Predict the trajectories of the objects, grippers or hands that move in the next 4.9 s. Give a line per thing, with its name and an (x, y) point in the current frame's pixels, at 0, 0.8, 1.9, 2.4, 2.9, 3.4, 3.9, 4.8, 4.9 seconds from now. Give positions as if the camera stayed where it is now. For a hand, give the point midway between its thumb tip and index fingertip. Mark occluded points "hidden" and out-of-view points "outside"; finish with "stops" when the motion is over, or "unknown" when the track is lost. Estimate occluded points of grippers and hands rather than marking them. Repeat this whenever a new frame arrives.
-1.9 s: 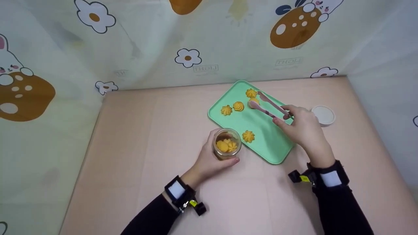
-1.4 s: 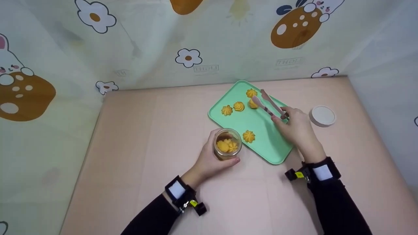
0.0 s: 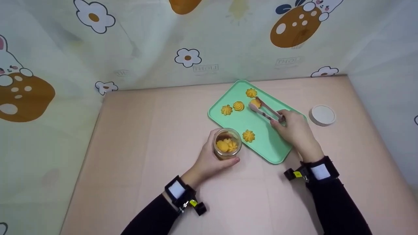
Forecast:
pink tongs: (270, 112) (272, 109) (267, 124) (262, 137) (256, 143) stops
yellow swirl cookie: (255, 104) (254, 98) (240, 111) (233, 130) (228, 138) (228, 139) (227, 138) (225, 144) (225, 144)
right hand: (272, 119) (274, 116) (271, 133) (266, 145) (259, 149) stops

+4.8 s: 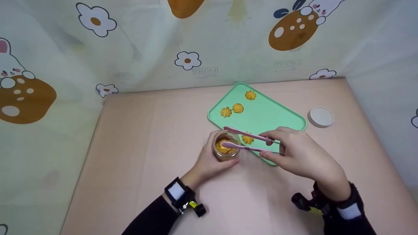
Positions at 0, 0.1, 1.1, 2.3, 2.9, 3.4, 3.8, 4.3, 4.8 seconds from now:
pink tongs: (255, 142) (255, 142) (280, 133) (269, 138) (267, 133) (267, 129) (267, 128) (267, 123) (268, 123)
yellow flower-shaped cookie: (248, 138) (248, 138) (248, 138) (248, 137) (247, 131) (247, 126) (248, 125) (246, 121) (247, 121)
right hand: (257, 149) (257, 149) (283, 139) (270, 143) (269, 138) (270, 134) (271, 133) (272, 129) (272, 129)

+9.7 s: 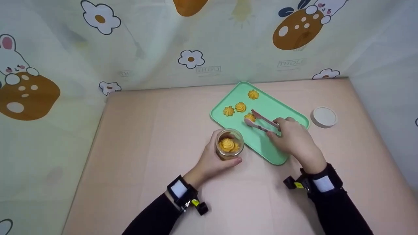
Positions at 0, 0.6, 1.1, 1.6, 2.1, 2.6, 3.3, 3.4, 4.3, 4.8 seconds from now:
pink tongs: (266, 125) (262, 123) (266, 126) (277, 128) (278, 128) (276, 130) (270, 134) (272, 132) (256, 145) (258, 143)
yellow flower-shaped cookie: (250, 118) (248, 116) (251, 119) (261, 123) (262, 124) (253, 130) (253, 128) (253, 125) (228, 139) (233, 145)
right hand: (268, 130) (265, 128) (269, 130) (280, 135) (281, 134) (279, 136) (273, 138) (274, 136) (258, 150) (260, 150)

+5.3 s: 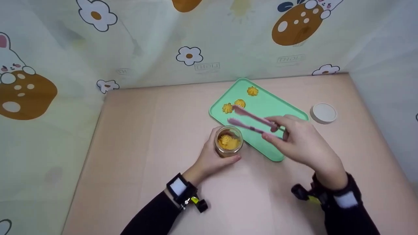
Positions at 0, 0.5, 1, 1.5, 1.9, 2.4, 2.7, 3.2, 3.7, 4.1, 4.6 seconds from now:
pink tongs: (259, 125) (270, 97) (266, 95) (269, 102) (277, 114) (273, 116) (273, 116) (275, 117) (271, 121) (269, 118) (269, 117)
yellow flower-shaped cookie: (252, 91) (252, 91) (253, 91) (255, 100) (258, 115) (258, 114) (257, 114) (256, 116) (256, 118) (252, 116) (251, 117)
right hand: (261, 130) (272, 101) (267, 98) (270, 106) (280, 118) (277, 120) (277, 119) (278, 120) (275, 123) (273, 122) (271, 122)

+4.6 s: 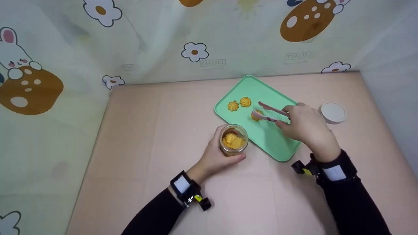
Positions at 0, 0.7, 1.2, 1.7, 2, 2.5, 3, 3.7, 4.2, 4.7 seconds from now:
pink tongs: (275, 116) (273, 122) (273, 122) (273, 121) (275, 120) (277, 120) (281, 117) (266, 142) (266, 139) (270, 112)
yellow flower-shaped cookie: (257, 115) (258, 117) (258, 118) (257, 116) (257, 116) (257, 115) (259, 111) (231, 137) stops
right hand: (278, 121) (276, 129) (277, 128) (277, 128) (279, 126) (280, 125) (283, 123) (268, 149) (266, 146) (272, 117)

